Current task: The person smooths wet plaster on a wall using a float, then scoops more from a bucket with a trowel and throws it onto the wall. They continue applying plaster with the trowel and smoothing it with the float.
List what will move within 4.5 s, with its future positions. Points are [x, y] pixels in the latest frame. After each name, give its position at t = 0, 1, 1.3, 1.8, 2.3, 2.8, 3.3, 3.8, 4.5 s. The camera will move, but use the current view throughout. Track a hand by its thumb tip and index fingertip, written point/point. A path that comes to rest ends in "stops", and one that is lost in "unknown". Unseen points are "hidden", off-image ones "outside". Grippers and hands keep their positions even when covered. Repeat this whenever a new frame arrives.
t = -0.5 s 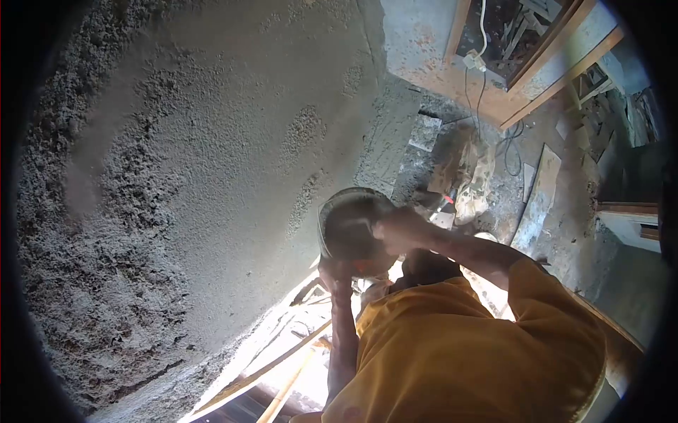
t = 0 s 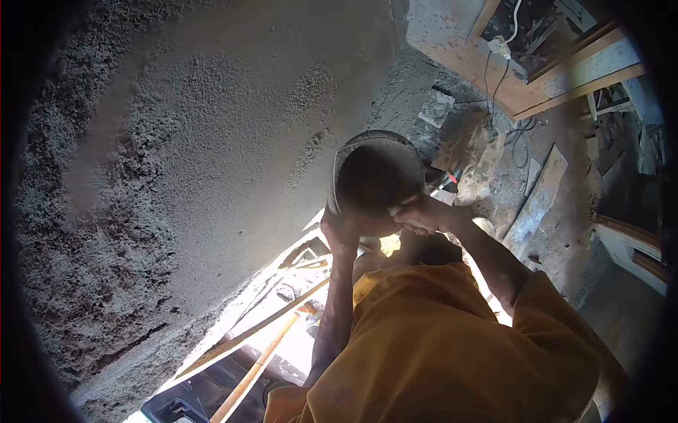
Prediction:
round mortar bucket: [377, 182] [317, 257] [320, 256] [339, 243] [341, 272] [363, 310] [349, 303] [336, 305] [336, 305]
wooden-handled trowel: [390, 209] hidden [366, 62] [361, 235] [355, 250] [361, 295] [346, 296] [332, 299] hidden
long wooden plastering float: hidden hidden hidden hidden [301, 267] [301, 267] [301, 267] [301, 267] [309, 303]
left hand: [351, 206]/[346, 199] [317, 263]/[317, 260] [317, 276]/[317, 273] [330, 269]/[331, 266] [340, 300]/[345, 294] [375, 324]/[377, 321] [361, 307]/[361, 305] [338, 281]/[340, 282] [336, 298]/[335, 296]

